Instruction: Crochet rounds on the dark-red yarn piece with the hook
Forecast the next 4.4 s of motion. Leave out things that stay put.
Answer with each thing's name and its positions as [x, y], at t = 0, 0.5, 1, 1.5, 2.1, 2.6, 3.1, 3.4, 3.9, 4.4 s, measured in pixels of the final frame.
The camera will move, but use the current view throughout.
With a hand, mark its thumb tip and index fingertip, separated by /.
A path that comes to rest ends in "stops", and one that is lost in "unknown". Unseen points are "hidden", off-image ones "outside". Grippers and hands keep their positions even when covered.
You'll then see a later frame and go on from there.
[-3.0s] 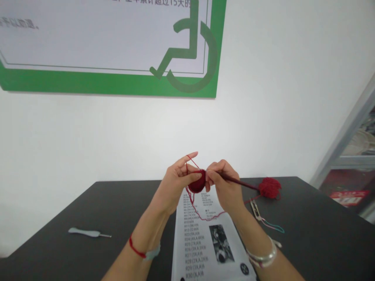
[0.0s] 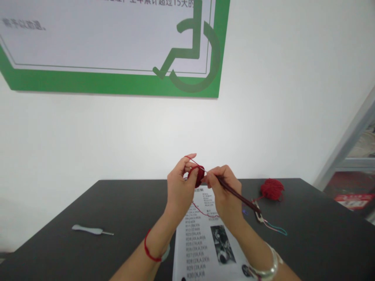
dark-red round crochet piece: [198, 176] [199, 177] [198, 181] [196, 174] [202, 183] [203, 182] [194, 182] [191, 187] [188, 187] [187, 191]
crochet hook with dark-red handle: [232, 191] [224, 199] [216, 203] [225, 204] [232, 173] [227, 205] [238, 180] [242, 182] [242, 195] [243, 184]
left hand: [199, 168]/[197, 157] [204, 169]/[197, 154] [205, 171]/[201, 156] [195, 167]/[195, 152] [207, 173]/[205, 156] [211, 174]/[208, 157] [202, 172]/[201, 158] [201, 178]/[204, 164] [197, 177]/[202, 162] [196, 184]/[205, 172]
right hand: [207, 175]/[207, 181] [205, 177]/[204, 183] [203, 181]/[201, 188] [205, 181]/[206, 189] [213, 169]/[220, 177] [207, 181]/[207, 187] [215, 175]/[220, 176] [216, 179]/[221, 181] [211, 185]/[216, 188] [217, 185]/[225, 187]

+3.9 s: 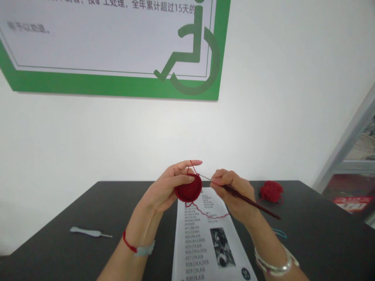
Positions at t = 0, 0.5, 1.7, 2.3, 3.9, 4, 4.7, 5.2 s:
dark-red round crochet piece: [189, 188] [187, 192] [204, 189] [161, 166] [158, 161] [158, 160] [112, 160] [164, 168]
crochet hook with dark-red handle: [241, 197] [243, 186] [231, 178] [185, 141] [171, 136] [171, 136] [132, 123] [186, 143]
left hand: [198, 179]/[202, 164] [196, 186]/[205, 174] [212, 173]/[211, 174] [163, 150]/[164, 155] [156, 146]/[154, 154] [156, 146]/[153, 153] [114, 141]/[110, 151] [165, 150]/[162, 156]
right hand: [211, 187]/[216, 190] [217, 187]/[224, 189] [211, 172]/[213, 175] [241, 175]/[242, 188] [222, 245]/[230, 260] [229, 254]/[233, 269] unknown

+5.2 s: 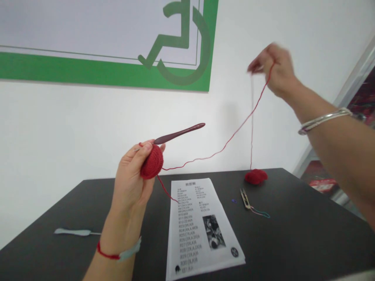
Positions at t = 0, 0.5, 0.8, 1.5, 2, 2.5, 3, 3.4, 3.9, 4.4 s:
dark-red round crochet piece: [152, 162] [177, 168] [186, 206] [188, 202] [187, 206] [188, 209] [185, 208] [186, 207] [188, 212] [188, 206]
crochet hook with dark-red handle: [175, 135] [201, 151] [214, 192] [215, 197] [214, 196] [216, 198] [217, 209] [212, 227] [211, 220] [212, 211]
left hand: [152, 143]/[149, 150] [182, 152]/[180, 155] [197, 188]/[195, 187] [194, 195]/[193, 188] [193, 198]/[193, 189] [191, 199]/[189, 187] [190, 196]/[186, 185] [189, 198]/[184, 186] [194, 203]/[190, 188] [190, 198]/[182, 181]
right hand: [256, 62]/[249, 70] [201, 176]/[195, 161] [202, 187]/[200, 185] [201, 193]/[200, 194] [199, 192]/[200, 195] [200, 197]/[203, 198] [197, 202]/[201, 206] [196, 209]/[196, 213] [196, 210]/[194, 213] [197, 203]/[198, 206]

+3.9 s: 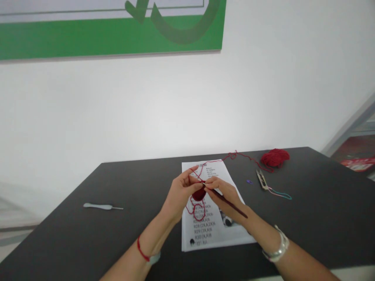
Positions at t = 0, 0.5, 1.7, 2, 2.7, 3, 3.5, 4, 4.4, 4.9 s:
dark-red round crochet piece: [199, 192] [199, 186] [201, 191] [200, 194] [192, 194] [188, 202] [187, 203] [200, 193] stops
crochet hook with dark-red handle: [225, 200] [225, 192] [227, 195] [220, 209] [230, 185] [229, 187] [230, 190] [224, 181] [229, 182] [233, 187]
left hand: [205, 184]/[200, 168] [201, 178]/[191, 161] [205, 183]/[197, 165] [205, 184]/[198, 167] [198, 188]/[199, 169] [198, 196]/[204, 176] [194, 197]/[203, 179] [205, 184]/[200, 165] [204, 185]/[197, 164] [202, 183]/[194, 162]
right hand: [207, 190]/[205, 193] [208, 183]/[209, 186] [207, 185]/[209, 187] [206, 190]/[205, 195] [212, 186]/[218, 185] [214, 192]/[219, 189] [212, 196]/[218, 193] [213, 179]/[217, 181] [214, 180]/[218, 183] [213, 183]/[218, 187]

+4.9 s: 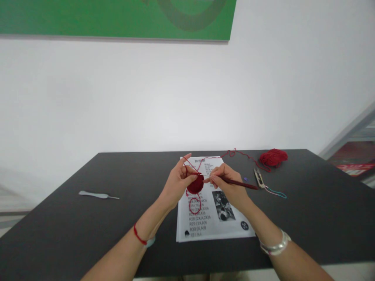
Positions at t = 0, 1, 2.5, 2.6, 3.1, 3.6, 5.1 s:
dark-red round crochet piece: [195, 183] [195, 191] [195, 187] [192, 183] [186, 190] [190, 190] [197, 192]
crochet hook with dark-red handle: [231, 181] [217, 201] [223, 189] [227, 182] [227, 181] [223, 178] [218, 205]
left hand: [200, 176]/[192, 156] [202, 183]/[198, 163] [200, 178]/[198, 162] [197, 176]/[195, 161] [193, 183]/[198, 166] [198, 185]/[199, 164] [204, 183]/[200, 165]
right hand: [210, 176]/[215, 180] [203, 188]/[201, 195] [205, 181]/[207, 184] [207, 178]/[211, 180] [209, 183]/[214, 182] [212, 180]/[216, 180] [203, 191]/[201, 198]

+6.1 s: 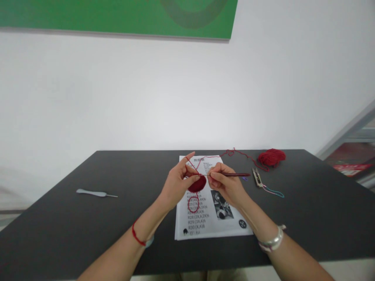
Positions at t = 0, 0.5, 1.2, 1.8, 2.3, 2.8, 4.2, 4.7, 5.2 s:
dark-red round crochet piece: [197, 183] [193, 184] [185, 192] [194, 183] [196, 182] [195, 184] [189, 188] [192, 189] [196, 184]
crochet hook with dark-red handle: [223, 174] [228, 180] [228, 179] [231, 180] [225, 197] [212, 205] [230, 183] [226, 177] [232, 181]
left hand: [200, 177]/[196, 155] [198, 178]/[199, 161] [195, 187]/[202, 172] [200, 177]/[197, 162] [201, 175]/[195, 161] [202, 178]/[199, 162] [196, 182]/[200, 166] [200, 182]/[201, 165] [199, 177]/[195, 158]
right hand: [209, 175]/[214, 179] [208, 177]/[211, 179] [213, 184]/[218, 182] [211, 177]/[216, 179] [208, 183]/[207, 187] [204, 186]/[200, 195] [209, 182]/[213, 182] [212, 179]/[217, 180] [211, 177]/[217, 179]

